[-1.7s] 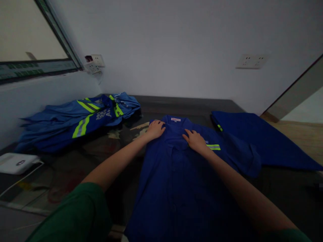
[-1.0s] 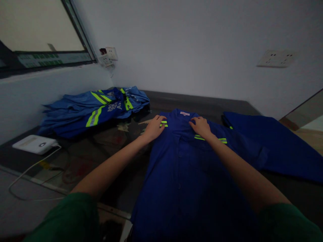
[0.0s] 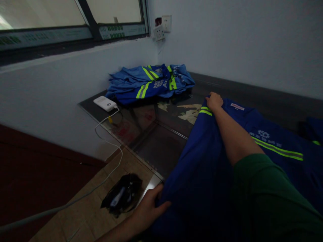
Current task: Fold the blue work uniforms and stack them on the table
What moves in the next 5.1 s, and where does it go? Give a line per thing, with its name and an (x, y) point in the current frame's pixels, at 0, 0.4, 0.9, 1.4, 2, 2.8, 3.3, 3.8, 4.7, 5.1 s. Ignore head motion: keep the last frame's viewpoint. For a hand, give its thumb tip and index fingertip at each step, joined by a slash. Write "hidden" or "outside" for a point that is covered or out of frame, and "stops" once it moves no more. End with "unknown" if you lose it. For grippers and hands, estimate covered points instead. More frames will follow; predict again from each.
blue work shirt with reflective stripes: (227, 168) (222, 166) (229, 179) (241, 199) (248, 195) (217, 162) (217, 161) (218, 164) (221, 169) (222, 168)
left hand: (170, 201)/(171, 198) (162, 212)/(163, 187) (163, 211)/(164, 194) (165, 217)/(167, 201) (157, 205)/(154, 203) (214, 111)/(213, 108) (212, 106)/(213, 102) (217, 108)/(216, 102) (209, 127)/(217, 127) (213, 130)/(218, 130)
right hand: (206, 98)/(208, 96) (205, 100)/(208, 97) (206, 139)/(202, 138) (198, 218)/(181, 209) outside/(186, 222) (232, 135)/(226, 129) (233, 140)/(229, 135) (246, 136)/(233, 128) (223, 134)/(220, 131) (222, 132)/(218, 135)

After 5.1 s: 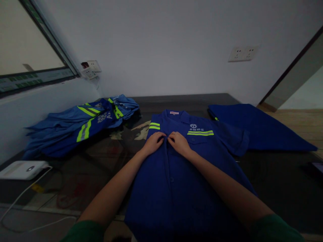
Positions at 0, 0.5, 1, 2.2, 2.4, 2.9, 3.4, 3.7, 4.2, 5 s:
blue work shirt with reflective stripes: (180, 167) (180, 167) (180, 167) (180, 166) (180, 166) (180, 166) (180, 166) (180, 166) (186, 171) (189, 173)
left hand: (163, 139)/(166, 137) (164, 138)/(166, 137) (166, 140)/(167, 137) (163, 132)/(162, 126) (164, 126)/(161, 120) (163, 117)/(158, 114) (170, 123)/(169, 119) (172, 129)/(170, 122) (207, 133)/(210, 128) (221, 129)/(220, 127)
right hand: (168, 138)/(167, 141) (172, 145)/(171, 144) (175, 148)/(172, 143) (168, 157)/(166, 146) (168, 157)/(165, 146) (167, 157)/(165, 145) (169, 155)/(165, 145) (169, 153)/(165, 143) outside outside/(243, 230)

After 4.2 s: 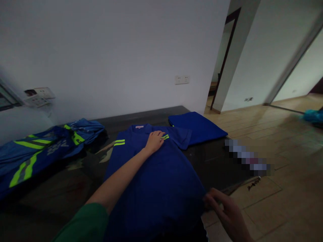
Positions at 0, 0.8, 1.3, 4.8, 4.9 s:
blue work shirt with reflective stripes: (149, 176) (155, 178) (136, 188) (138, 164) (136, 163)
left hand: (163, 139)/(166, 134) (174, 134)/(174, 132) (135, 131)/(135, 128) unknown
right hand: (205, 196)/(204, 206) (202, 222)/(196, 208) outside (144, 125)/(143, 126) (140, 134)/(137, 135)

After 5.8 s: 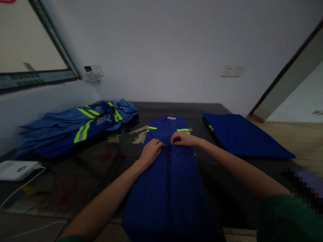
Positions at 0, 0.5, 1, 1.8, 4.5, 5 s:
blue work shirt with reflective stripes: (168, 168) (167, 168) (167, 168) (168, 168) (173, 183) (178, 201)
left hand: (160, 147)/(164, 146) (163, 151)/(168, 151) (165, 152)/(168, 152) (171, 163)/(173, 150) unknown
right hand: (174, 145)/(171, 145) (170, 146)/(167, 144) (169, 145)/(166, 143) (171, 144)/(170, 135) outside outside

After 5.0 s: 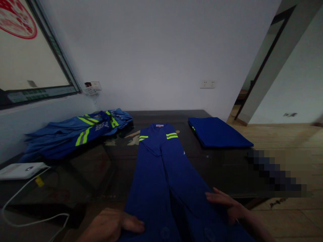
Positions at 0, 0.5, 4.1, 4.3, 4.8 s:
blue work shirt with reflective stripes: (163, 178) (178, 162) (162, 157) stops
left hand: (127, 233)/(126, 232) (137, 137)/(139, 129) (142, 135)/(139, 135) (142, 135)/(140, 130) (155, 140)/(155, 134)
right hand: (222, 222)/(223, 223) (219, 142)/(216, 126) (176, 133)/(172, 132) (176, 132)/(172, 131) (163, 140)/(163, 134)

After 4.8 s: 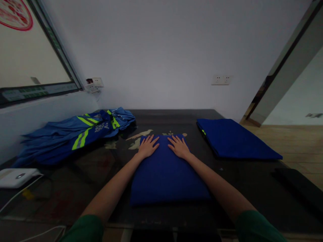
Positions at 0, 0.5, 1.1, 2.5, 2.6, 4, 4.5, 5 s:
left hand: (159, 145)/(159, 138) (161, 140)/(162, 136) (159, 135)/(159, 135) (161, 167)/(164, 157) (157, 167)/(160, 156) (142, 158)/(139, 150) (143, 145)/(145, 140) unknown
right hand: (168, 145)/(168, 139) (172, 137)/(175, 134) (172, 134)/(173, 133) (172, 162)/(170, 151) (175, 168)/(173, 156) (193, 165)/(191, 156) (195, 162)/(189, 157) (186, 144)/(185, 140)

